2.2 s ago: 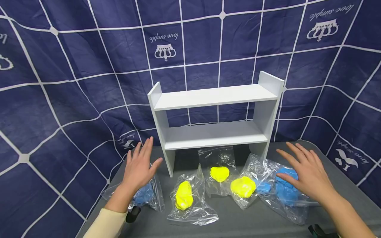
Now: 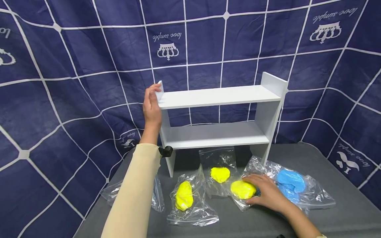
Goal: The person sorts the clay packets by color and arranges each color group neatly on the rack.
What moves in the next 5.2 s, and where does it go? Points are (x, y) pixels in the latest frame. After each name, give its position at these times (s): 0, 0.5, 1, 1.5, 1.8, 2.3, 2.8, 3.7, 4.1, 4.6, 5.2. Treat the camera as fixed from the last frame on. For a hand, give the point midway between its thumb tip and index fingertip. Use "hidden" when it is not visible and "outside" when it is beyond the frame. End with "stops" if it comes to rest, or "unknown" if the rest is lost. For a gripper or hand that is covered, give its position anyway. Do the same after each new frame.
yellow clay packet: (243, 189) (243, 190) (245, 190) (248, 182) (251, 173) (258, 144) (268, 96) (252, 81) (250, 87) stops
right hand: (243, 193) (242, 195) (244, 194) (248, 186) (252, 178) (261, 151) (272, 102) (253, 80) (250, 86) (250, 86) (246, 96)

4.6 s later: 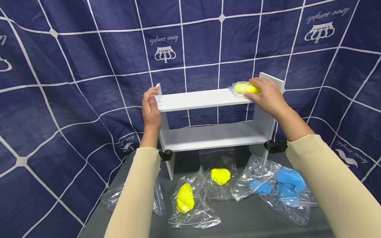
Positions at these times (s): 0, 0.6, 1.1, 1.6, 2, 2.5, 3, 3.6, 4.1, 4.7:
yellow clay packet: (220, 176) (220, 176) (220, 176) (220, 176) (220, 176) (221, 175) (222, 176) (223, 173) (224, 166) (225, 160)
right hand: (247, 86) (244, 97) (234, 136) (223, 164) (221, 173) (219, 177) (220, 179) (222, 175) (225, 168) (227, 161)

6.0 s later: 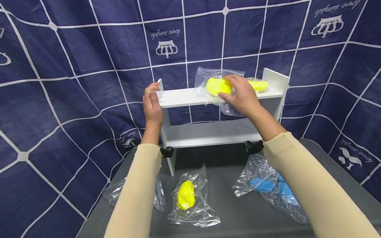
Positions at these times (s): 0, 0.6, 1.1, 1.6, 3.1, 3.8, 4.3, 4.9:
yellow clay packet: (186, 195) (186, 195) (186, 195) (186, 195) (187, 196) (187, 197) (186, 196) (190, 186)
right hand: (220, 84) (222, 85) (217, 104) (195, 150) (186, 197) (187, 199) (188, 198) (194, 190)

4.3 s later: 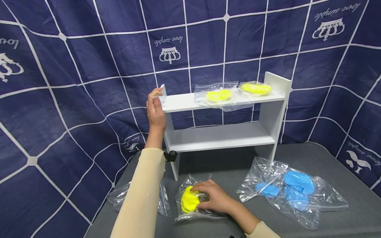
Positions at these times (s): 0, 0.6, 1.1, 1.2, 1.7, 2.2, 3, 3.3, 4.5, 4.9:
yellow clay packet: (190, 200) (193, 189) (198, 176) (198, 173) (195, 146) (187, 99) (181, 99) stops
right hand: (192, 202) (197, 194) (204, 179) (205, 176) (208, 149) (197, 97) (183, 92) (182, 94) (235, 94) (253, 120)

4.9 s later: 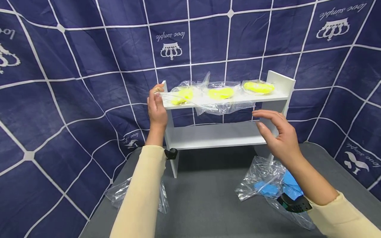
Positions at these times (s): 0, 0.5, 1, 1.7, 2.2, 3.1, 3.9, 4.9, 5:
blue clay packet: (292, 180) (292, 180) (292, 180) (297, 178) (297, 179) (299, 170) (272, 145) (250, 125) (250, 125)
right hand: (257, 119) (286, 142) (296, 163) (296, 178) (295, 180) (296, 168) (270, 144) (249, 124) (249, 124)

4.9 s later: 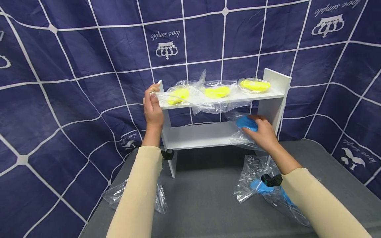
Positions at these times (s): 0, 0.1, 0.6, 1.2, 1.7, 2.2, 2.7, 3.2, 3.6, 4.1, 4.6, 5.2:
blue clay packet: (262, 186) (262, 186) (262, 186) (262, 186) (262, 186) (262, 186) (262, 186) (261, 188) (260, 188) (258, 189) (254, 188) (251, 189)
right hand: (246, 123) (246, 123) (246, 125) (253, 128) (262, 147) (258, 168) (259, 183) (258, 189) (256, 190) (256, 190) (253, 190) (248, 192)

